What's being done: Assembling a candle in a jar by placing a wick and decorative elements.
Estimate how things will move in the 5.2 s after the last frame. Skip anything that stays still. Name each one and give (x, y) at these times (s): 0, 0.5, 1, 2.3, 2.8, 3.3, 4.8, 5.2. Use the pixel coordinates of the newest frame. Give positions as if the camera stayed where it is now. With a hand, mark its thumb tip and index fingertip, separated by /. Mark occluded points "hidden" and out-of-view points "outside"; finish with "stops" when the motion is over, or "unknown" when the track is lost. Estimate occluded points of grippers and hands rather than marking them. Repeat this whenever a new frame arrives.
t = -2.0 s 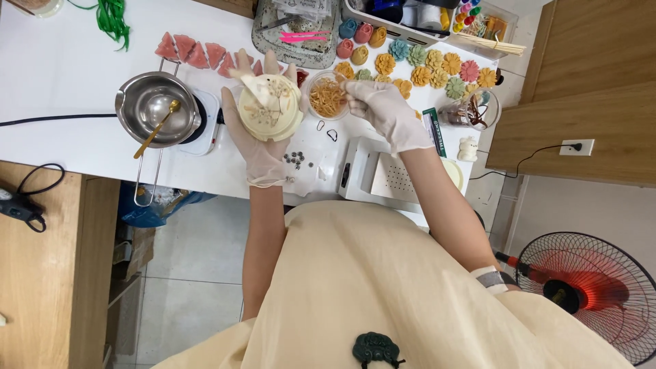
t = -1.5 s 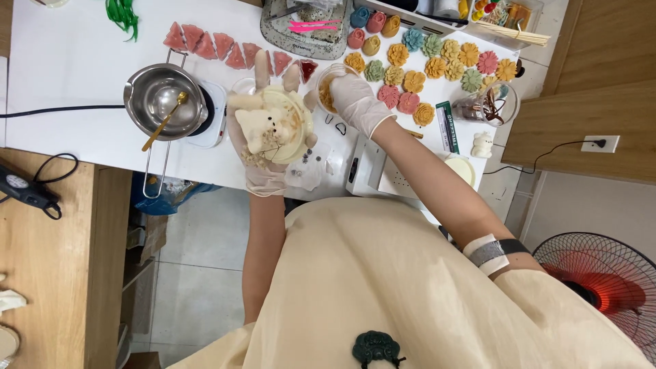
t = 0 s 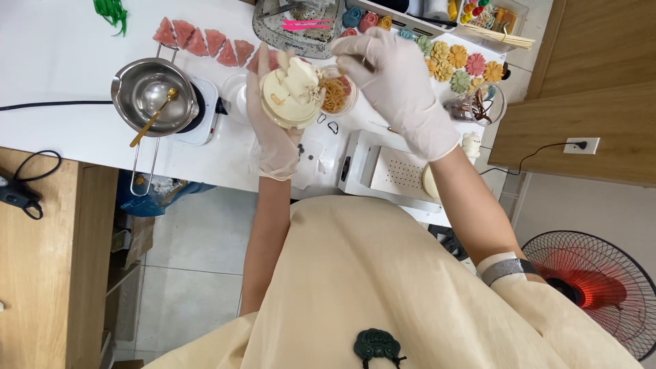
round cream jar lid: (290, 99) (296, 82) (270, 88) (278, 95) (289, 120) (305, 119) (304, 88) (296, 95)
white wax cat figurine: (300, 79) (309, 63) (271, 61) (279, 73) (292, 117) (313, 118) (315, 82) (297, 83)
dried white baby's breath sprigs: (312, 95) (328, 76) (290, 72) (291, 87) (301, 135) (314, 139) (328, 94) (300, 105)
dried bunny tail grass sprig: (283, 63) (296, 43) (251, 48) (258, 55) (281, 70) (305, 73) (303, 65) (285, 64)
left hand: (248, 75)/(267, 45) (261, 64)/(274, 29) (226, 71)/(236, 37) (231, 75)/(252, 38) (254, 88)/(285, 54) (283, 87)/(309, 72) (280, 62)/(294, 31) (265, 73)/(292, 41)
right hand: (339, 66)/(336, 54) (292, 89)/(304, 94) (348, 85)/(347, 83) (343, 94)/(347, 90) (332, 116)/(328, 87) (331, 113)/(328, 95) (324, 98)/(336, 96) (348, 80)/(351, 75)

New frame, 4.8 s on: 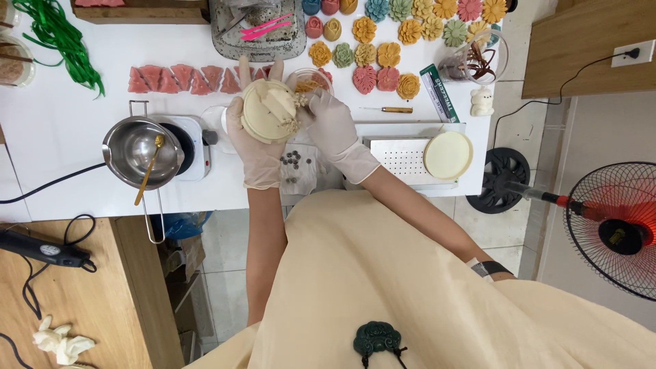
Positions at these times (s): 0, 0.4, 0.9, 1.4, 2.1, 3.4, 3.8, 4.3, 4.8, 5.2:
round cream jar lid: (269, 112) (261, 122) (269, 141) (273, 153) (274, 151) (272, 116) (263, 115) (266, 112) (260, 114) (259, 114)
white wax cat figurine: (278, 103) (259, 111) (270, 130) (258, 157) (267, 156) (278, 105) (249, 104) (262, 99) (247, 105) (247, 104)
dried white baby's breath sprigs: (295, 110) (268, 130) (275, 147) (253, 174) (262, 175) (273, 126) (251, 127) (256, 122) (244, 128) (247, 126)
dried bunny tail grass sprig: (261, 89) (241, 95) (264, 107) hidden hidden (272, 87) (244, 85) (257, 80) (239, 84) (241, 84)
left hand: (235, 96)/(243, 57) (223, 113)/(242, 70) (226, 132)/(257, 106) (227, 132)/(276, 123) (232, 135)/(276, 124) (237, 116)/(270, 95) (228, 118)/(256, 94) (234, 114)/(260, 94) (227, 120)/(251, 97) (227, 117)/(249, 93)
right hand: (298, 111)/(309, 105) (314, 87)/(317, 81) (312, 94)/(307, 85) (301, 141)/(281, 123) (310, 105)/(309, 100) (296, 109)/(298, 100) (312, 90)/(313, 83) (287, 116)/(287, 105) (305, 92)/(307, 87) (307, 102)/(305, 91)

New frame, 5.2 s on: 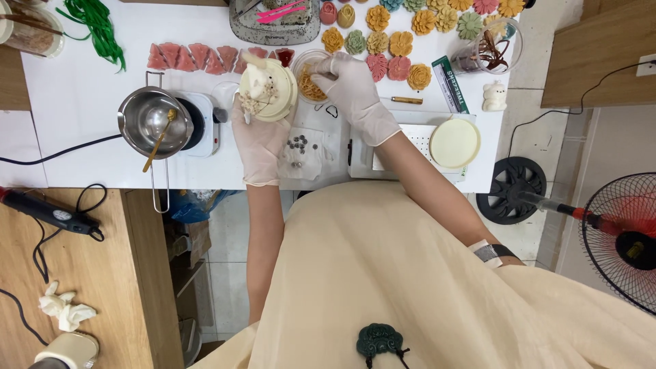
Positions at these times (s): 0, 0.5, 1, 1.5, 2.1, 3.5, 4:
round cream jar lid: (270, 91) (277, 85) (277, 91) (270, 68) (267, 90) (308, 100) (314, 103)
white wax cat figurine: (258, 81) (281, 79) (265, 77) (294, 47) (299, 81) (342, 96) (372, 94)
dried white baby's breath sprigs: (256, 103) (281, 98) (256, 92) (308, 68) (316, 106) (343, 121) (319, 118)
dried bunny tail grass sprig: (253, 60) (277, 59) (265, 49) (275, 18) (290, 56) hidden (320, 71)
left hand: (237, 92)/(261, 70) (247, 83)/(273, 63) (237, 86)/(265, 67) (258, 79)/(267, 46) (271, 101)/(268, 81) (310, 98)/(312, 91) (300, 98)/(307, 86)
right hand: (317, 82)/(315, 71) (309, 83)/(312, 79) (316, 72)/(320, 66) (303, 83)/(307, 73) (347, 89)/(345, 63) (332, 99)/(331, 93) (363, 92)/(357, 87)

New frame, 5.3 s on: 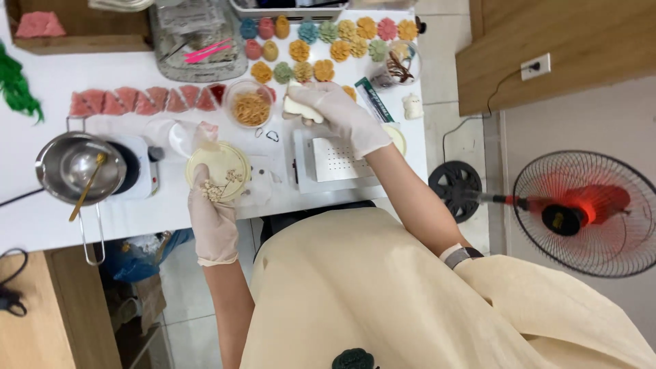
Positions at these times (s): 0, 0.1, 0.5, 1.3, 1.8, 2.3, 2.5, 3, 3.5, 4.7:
round cream jar lid: (218, 171) (208, 180) (196, 183) (203, 169) (212, 163) (239, 161) (238, 163) (240, 165) (252, 160) (225, 122)
white wax cat figurine: (303, 106) (274, 102) (265, 85) (263, 83) (323, 86) (438, 136) (430, 132) (417, 123) (421, 125) (419, 136)
dried white baby's breath sprigs: (220, 186) (214, 194) (213, 195) (217, 183) (222, 179) (243, 177) (239, 181) (240, 182) (249, 176) (246, 146)
left hand: (199, 169)/(206, 153) (188, 179)/(195, 163) (178, 183)/(188, 167) (186, 168)/(194, 152) (194, 162)/(204, 145) (223, 155)/(227, 141) (223, 160)/(226, 148) (227, 158)/(228, 149) (237, 153)/(239, 143) (219, 125)/(204, 108)
right hand: (294, 90)/(290, 99) (263, 95)/(265, 97) (263, 100)/(264, 75) (261, 103)/(258, 79) (321, 96)/(313, 72) (426, 143)/(437, 132) (421, 131)/(432, 130) (413, 129)/(424, 120) (410, 130)/(428, 122) (265, 111)/(255, 91)

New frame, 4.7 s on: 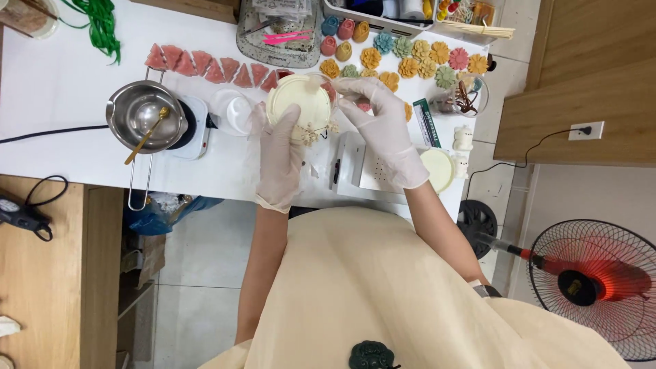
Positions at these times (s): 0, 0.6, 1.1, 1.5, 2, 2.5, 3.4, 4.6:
round cream jar lid: (298, 107) (295, 108) (286, 103) (285, 104) (298, 105) (306, 95) (298, 95) (289, 102)
dried white baby's breath sprigs: (311, 134) (317, 131) (301, 121) (293, 122) (304, 120) (340, 101) (351, 91) (307, 85)
dried bunny tail grass sprig: (313, 85) (309, 84) (344, 64) (498, 67) (486, 71) (465, 85) stops
left hand: (294, 109)/(281, 89) (293, 109)/(262, 96) (284, 104)/(282, 91) (283, 103)/(283, 91) (293, 102)/(292, 90) (302, 101)/(305, 91) (317, 109)/(319, 102) (281, 102)/(288, 98)
right hand: (341, 106)/(338, 85) (311, 93)/(313, 79) (342, 81)/(336, 81) (476, 89)/(478, 90) (487, 89)/(492, 87) (337, 115)/(340, 96) (336, 97)/(332, 89) (297, 103)/(295, 92)

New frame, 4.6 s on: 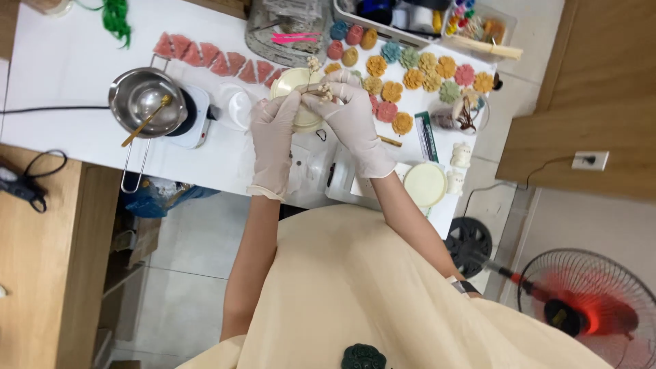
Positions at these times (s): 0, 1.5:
round cream jar lid: (299, 98) (99, 45)
dried white baby's breath sprigs: (320, 84) (157, 52)
left hand: (292, 96)/(299, 94) (105, 65)/(115, 53)
right hand: (307, 101)/(307, 89) (136, 61)/(149, 53)

